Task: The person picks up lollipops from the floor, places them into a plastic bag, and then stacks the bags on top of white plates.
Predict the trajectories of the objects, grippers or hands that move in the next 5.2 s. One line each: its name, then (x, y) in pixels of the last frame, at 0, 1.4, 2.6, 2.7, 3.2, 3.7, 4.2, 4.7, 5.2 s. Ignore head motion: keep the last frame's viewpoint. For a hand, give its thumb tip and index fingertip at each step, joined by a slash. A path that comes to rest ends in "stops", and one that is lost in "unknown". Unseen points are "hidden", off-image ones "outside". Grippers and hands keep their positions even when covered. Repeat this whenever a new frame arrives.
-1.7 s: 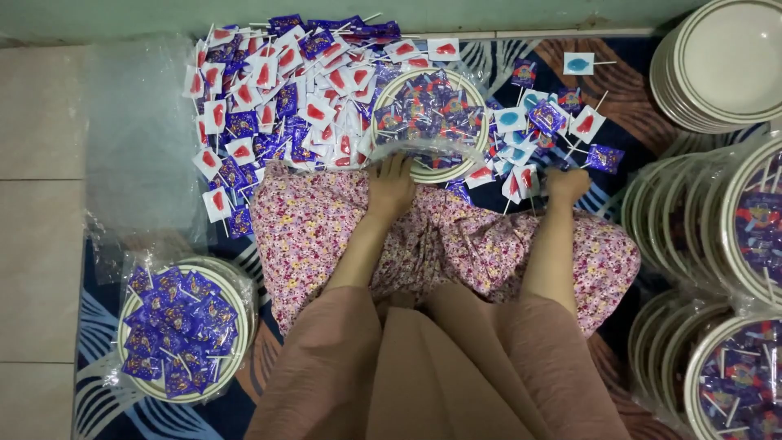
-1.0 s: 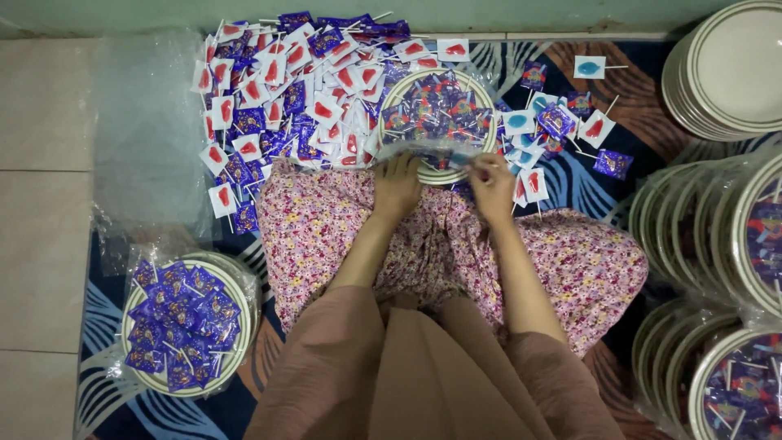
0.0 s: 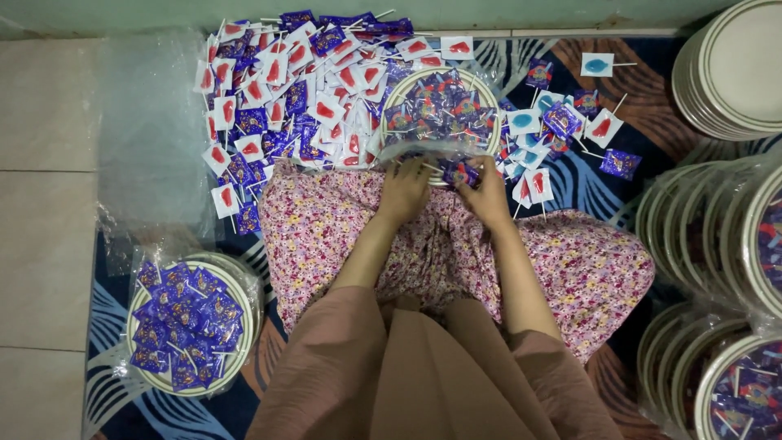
small bunch of wrapped lollipops: (523, 122) (523, 122) (523, 122) (523, 122) (523, 122) (539, 120) (540, 125) (554, 161) (449, 181)
purple wrapped lollipop: (562, 119) (562, 119) (562, 119) (562, 119) (562, 119) (583, 121) (603, 138) stops
left hand: (427, 183)/(432, 167) (439, 175)/(441, 156) (444, 154)/(430, 165) (451, 149)/(435, 159) (449, 149)/(429, 155) (441, 166)/(428, 154) (442, 164)/(431, 158) (437, 173)/(438, 154) (430, 184)/(433, 162)
right hand: (458, 186)/(468, 163) (434, 167)/(440, 152) (436, 165)/(443, 150) (438, 167)/(445, 153) (454, 170)/(458, 165) (527, 149)/(535, 111) (528, 148)/(537, 135) (574, 165)/(578, 164) (468, 175)/(474, 175)

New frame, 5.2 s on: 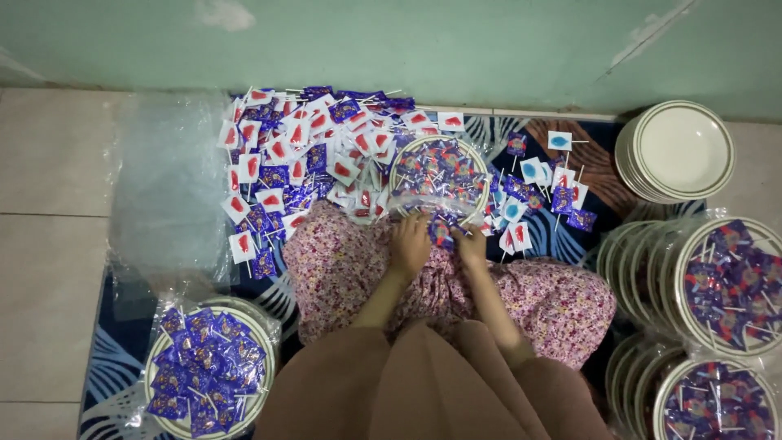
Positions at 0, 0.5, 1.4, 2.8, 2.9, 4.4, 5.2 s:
small bunch of wrapped lollipops: (441, 231) (455, 229) (444, 214) (437, 207) (437, 207) hidden hidden
left hand: (427, 234)/(430, 216) (443, 240)/(436, 219) (426, 234)/(426, 208) (430, 238)/(429, 209) (428, 237)/(428, 208) (427, 228)/(429, 202) (428, 234)/(430, 207)
right hand: (454, 224)/(460, 224) (463, 231)/(467, 231) (456, 218)/(457, 219) (444, 205)/(445, 199) (450, 208)/(449, 202) (494, 152)/(508, 131) (507, 165)/(503, 151)

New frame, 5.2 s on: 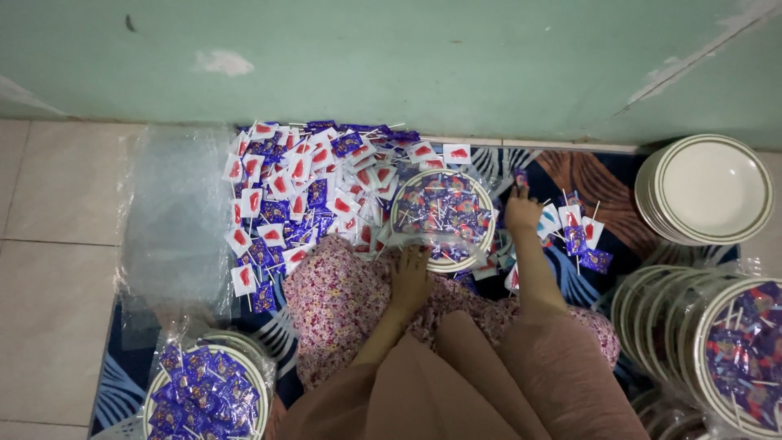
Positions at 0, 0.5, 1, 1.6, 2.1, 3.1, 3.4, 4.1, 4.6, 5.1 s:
blue lollipop in white-backed wrapper: (547, 219) (547, 219) (547, 219) (547, 219) (547, 219) (547, 219) (547, 219) (546, 247) (546, 260) (549, 274)
purple and red wrapped lollipop: (520, 180) (519, 233) (470, 287) hidden hidden hidden hidden hidden hidden hidden
left hand: (428, 278)/(431, 250) (429, 275)/(431, 249) (433, 277)/(433, 251) (414, 259)/(410, 253) (418, 260)/(410, 242) (435, 277)/(437, 253) (434, 273)/(429, 244) (435, 273)/(435, 249) (437, 273)/(439, 251) (436, 276)/(440, 254)
right hand: (516, 202)/(512, 187) (532, 232)/(527, 229) (481, 271)/(482, 259) (468, 276)/(466, 271) (446, 288)/(450, 274) (442, 252)/(448, 244) (444, 260)/(445, 249) (538, 245)/(537, 208) (544, 255)/(549, 245) (552, 269)/(558, 255)

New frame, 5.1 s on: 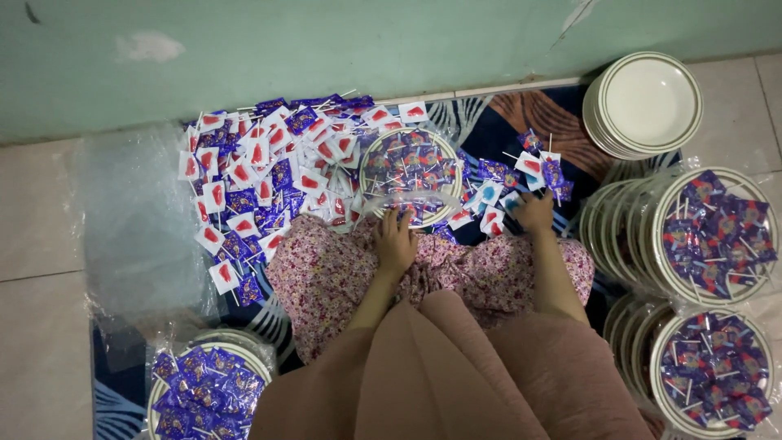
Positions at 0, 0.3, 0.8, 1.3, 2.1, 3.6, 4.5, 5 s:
blue lollipop in white-backed wrapper: (512, 203) (510, 205) (491, 205) (447, 208) (454, 214) hidden hidden hidden
left hand: (411, 234)/(410, 211) (412, 234)/(411, 212) (407, 228)/(409, 207) (396, 228)/(391, 206) (413, 237)/(405, 211) (413, 237)/(408, 211) (409, 237)/(401, 209) (405, 239)/(400, 210)
right hand: (519, 208)/(522, 194) (513, 206)/(520, 202) (489, 209)/(493, 208) (445, 214)/(451, 214) (455, 218)/(457, 216) (426, 204)/(432, 195) (470, 216)/(489, 183) (469, 216)/(474, 184)

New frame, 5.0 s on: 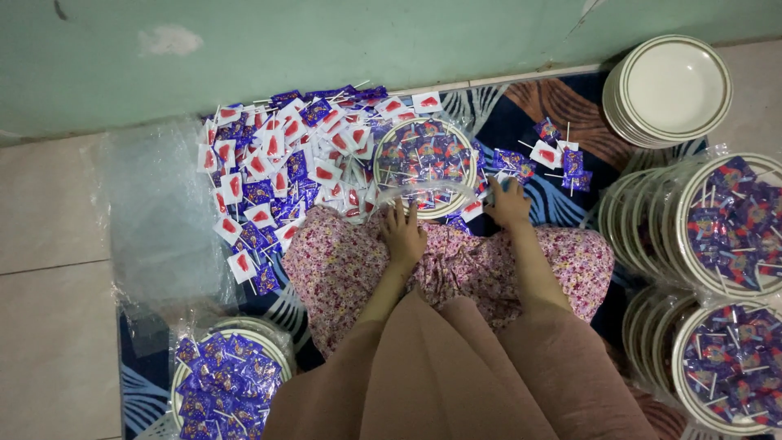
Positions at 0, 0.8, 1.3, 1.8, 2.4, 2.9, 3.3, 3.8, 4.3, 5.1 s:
blue lollipop in purple and white wrapper: (501, 181) (498, 184) (501, 186) (525, 191) (514, 192) (491, 201) (428, 194) hidden hidden hidden
left hand: (420, 231)/(414, 203) (420, 234)/(415, 205) (422, 233)/(416, 204) (421, 229)/(415, 201) (423, 226)/(419, 200) (423, 221)/(419, 195) (426, 224)/(432, 208) (428, 215)/(421, 189) (423, 211)/(412, 188) (416, 209)/(418, 188)
right hand: (484, 209)/(489, 176) (487, 208)/(487, 180) (506, 192)/(506, 186) (536, 192)/(536, 192) (513, 200)/(515, 206) (500, 203)/(496, 206) (432, 188)/(431, 190) (428, 196)/(430, 196) (535, 202)/(535, 200) (493, 216)/(499, 199)

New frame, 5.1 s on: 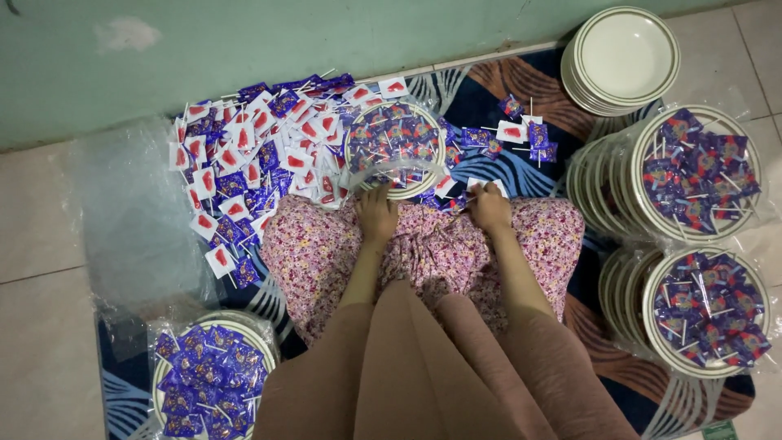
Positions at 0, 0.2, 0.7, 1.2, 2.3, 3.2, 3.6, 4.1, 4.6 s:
purple and red wrapped lollipop: (462, 202) (461, 201) (428, 190) (404, 181) hidden hidden hidden hidden hidden
purple and red wrapped lollipop: (474, 208) (474, 208) (474, 208) (474, 208) (472, 201) (420, 188) (404, 184) hidden hidden
left hand: (391, 203)/(391, 182) (391, 204)/(391, 183) (394, 203)/(389, 182) (400, 206)/(395, 184) (405, 213)/(400, 190) (402, 212)/(395, 188) (403, 211)/(394, 185) (400, 212)/(391, 186) (396, 214)/(389, 187)
right hand: (468, 205)/(472, 188) (466, 206)/(470, 190) (444, 196)/(445, 194) (411, 177)/(414, 176) (481, 193)/(483, 188) (426, 199)/(423, 196) (412, 198)/(406, 188) (421, 196)/(419, 180) (482, 175)/(497, 144)

